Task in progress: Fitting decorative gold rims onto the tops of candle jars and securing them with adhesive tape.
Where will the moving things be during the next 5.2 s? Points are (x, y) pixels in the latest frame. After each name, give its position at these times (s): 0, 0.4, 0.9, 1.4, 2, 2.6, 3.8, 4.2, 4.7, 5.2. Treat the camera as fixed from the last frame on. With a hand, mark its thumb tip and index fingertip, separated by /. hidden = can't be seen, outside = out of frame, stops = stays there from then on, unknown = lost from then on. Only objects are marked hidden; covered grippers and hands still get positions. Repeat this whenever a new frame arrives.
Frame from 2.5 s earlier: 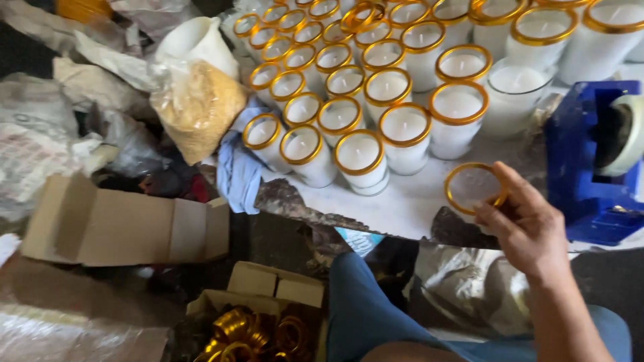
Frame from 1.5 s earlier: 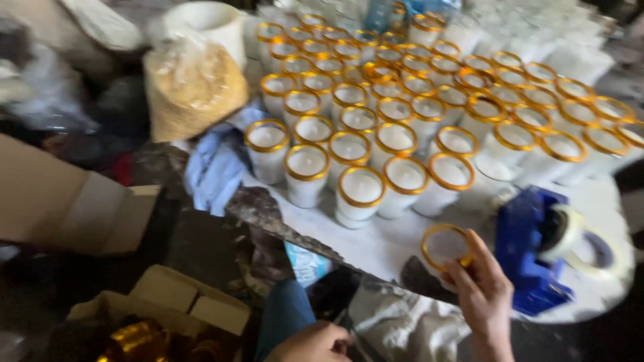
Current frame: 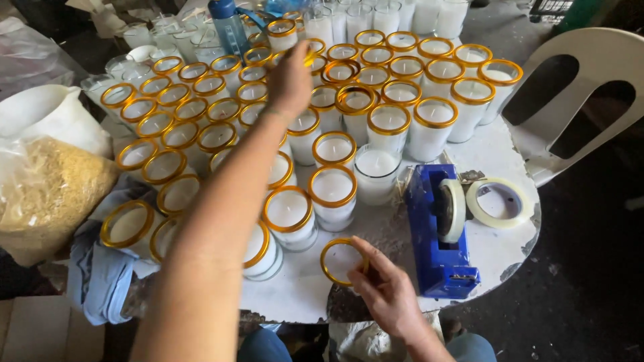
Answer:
gold rim: (344, 261) (342, 262) (345, 259) (361, 256) (366, 257) hidden (359, 264) stops
bunch of gold rims: (305, 58) (353, 68) (334, 77) (312, 311) (354, 271) hidden (349, 269) stops
gold-rimmed candle jar: (183, 246) (183, 246) (183, 246) (183, 246) (183, 246) (183, 246) (198, 200) (202, 182) stops
gold-rimmed candle jar: (257, 249) (257, 249) (257, 249) (257, 249) (257, 249) (257, 249) (260, 208) (250, 194) stops
gold-rimmed candle jar: (291, 216) (291, 216) (291, 216) (291, 216) (291, 216) (291, 216) (295, 180) (288, 170) stops
gold-rimmed candle jar: (333, 196) (333, 196) (333, 196) (333, 196) (333, 196) (333, 196) (332, 161) (328, 158) (333, 161) (333, 161)
left hand: (292, 71)/(310, 46) (344, 92)/(354, 78) (319, 85)/(337, 42) (295, 313)/(304, 273) (341, 277)/(334, 233) (255, 299)/(159, 277) (267, 249)/(177, 218) (259, 226)/(188, 200) (250, 220)/(183, 203) (254, 217)/(187, 202)
right hand: (353, 276)/(353, 239) (353, 275)/(352, 239) (355, 273)/(355, 237) (366, 273)/(374, 239) (368, 270)/(370, 243) (289, 279)/(297, 247) (280, 223)/(312, 207) (273, 210)/(300, 199) (367, 304)/(376, 282) (441, 330)/(450, 315)

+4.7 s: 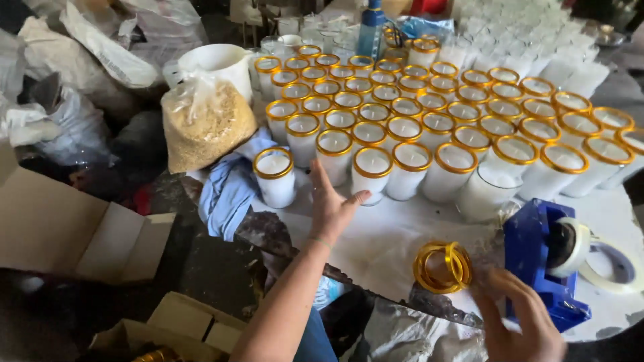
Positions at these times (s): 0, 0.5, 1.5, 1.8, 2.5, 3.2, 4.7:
plain glass candle jar: hidden hidden hidden hidden outside (506, 48) (391, 152)
plain glass candle jar: hidden hidden hidden hidden outside (529, 60) (407, 210)
left hand: (367, 192)/(315, 160) (367, 192)/(317, 161) (358, 194)/(341, 158) unknown
right hand: (473, 289)/(489, 273) (532, 343)/(544, 334) (587, 276)/(594, 260) (587, 263)/(599, 251) (628, 182)/(636, 207) (632, 175)/outside (609, 196)/(629, 217)

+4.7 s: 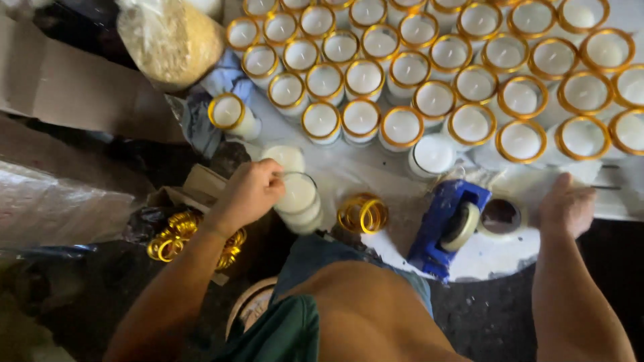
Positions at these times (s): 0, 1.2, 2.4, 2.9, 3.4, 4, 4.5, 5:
plain glass candle jar: (283, 161) (283, 145) stops
plain glass candle jar: (299, 201) (300, 181) stops
plain glass candle jar: hidden hidden hidden outside outside (366, 142) (351, 164) (343, 151)
plain glass candle jar: hidden hidden outside outside outside (428, 99) (398, 171) (383, 167)
left hand: (274, 182)/(279, 175) (450, 276)/(472, 208) outside outside outside (391, 89)/(383, 108) (352, 167)/(356, 178) (352, 167)/(353, 176)
right hand: (569, 172)/(580, 193) (568, 176)/(571, 197) (589, 168)/(593, 186) (595, 164)/(597, 184) (602, 162)/(595, 187) (578, 175)/(576, 198) stops

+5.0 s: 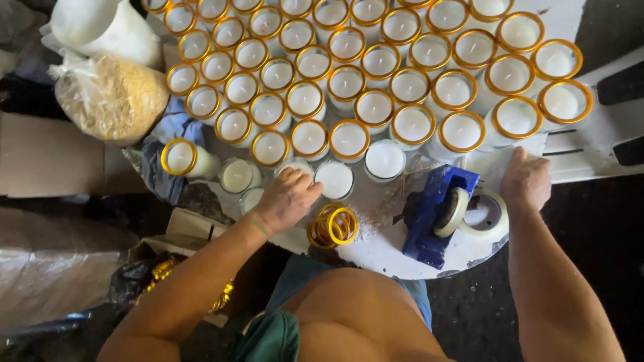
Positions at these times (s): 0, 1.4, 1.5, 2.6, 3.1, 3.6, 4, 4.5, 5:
plain glass candle jar: (293, 173) hidden hidden (298, 187) stops
plain glass candle jar: hidden outside outside (93, 147) (166, 218) (201, 183) stops
plain glass candle jar: hidden outside outside (181, 181) (205, 239) (230, 209) stops
left hand: (306, 186)/(309, 194) outside outside (155, 203)/(137, 201) (193, 251)/(183, 260) (209, 223)/(210, 222) (177, 205)/(175, 188) (168, 128)/(154, 115) outside
right hand: (522, 147)/(530, 168) (540, 138)/(547, 158) (543, 137)/(549, 157) (525, 157)/(528, 170) (528, 150)/(528, 174) (531, 156)/(537, 176) (533, 157)/(540, 180) (521, 164)/(521, 174) (544, 144)/(545, 169)

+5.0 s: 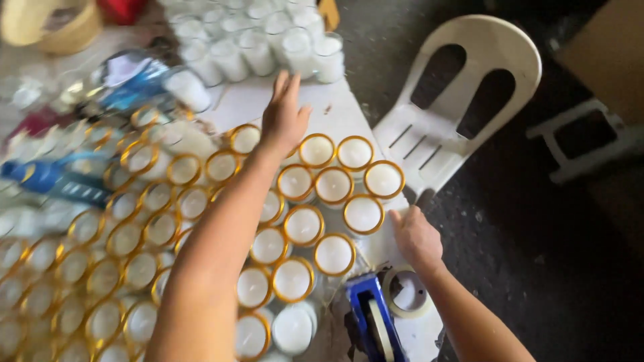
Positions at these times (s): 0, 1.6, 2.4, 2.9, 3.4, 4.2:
left hand: (306, 110)/(295, 75) outside outside outside outside outside

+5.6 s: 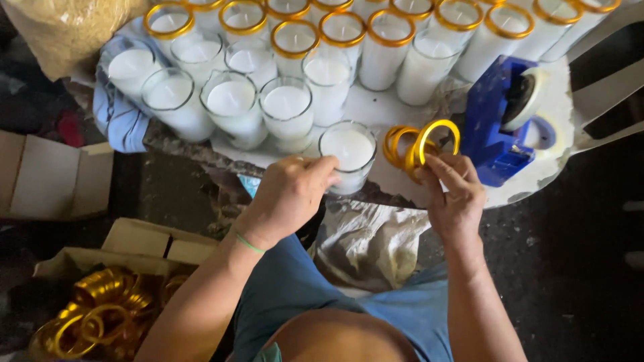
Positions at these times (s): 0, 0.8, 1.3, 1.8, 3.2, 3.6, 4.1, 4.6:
gold rim: (439, 143) (427, 149) (401, 132) (414, 165) (363, 178) (353, 204) (469, 151) (392, 178)
plain glass candle jar: (347, 156) (349, 198) (339, 192) (336, 204) (341, 200) (347, 193) (346, 181) (328, 183)
left hand: (337, 177)/(339, 164) (326, 188)/(343, 197) (312, 177)/(322, 191) (307, 186)/(311, 195) (346, 215)/(319, 191) (321, 175)/(340, 183) (319, 163)/(348, 168) (311, 178)/(332, 180)
right hand: (419, 169)/(426, 157) (403, 178)/(407, 171) (402, 157)/(404, 158) (394, 163)/(381, 168) (395, 173)/(387, 169) (355, 223)/(330, 221) (425, 180)/(421, 176) (371, 205)/(366, 208)

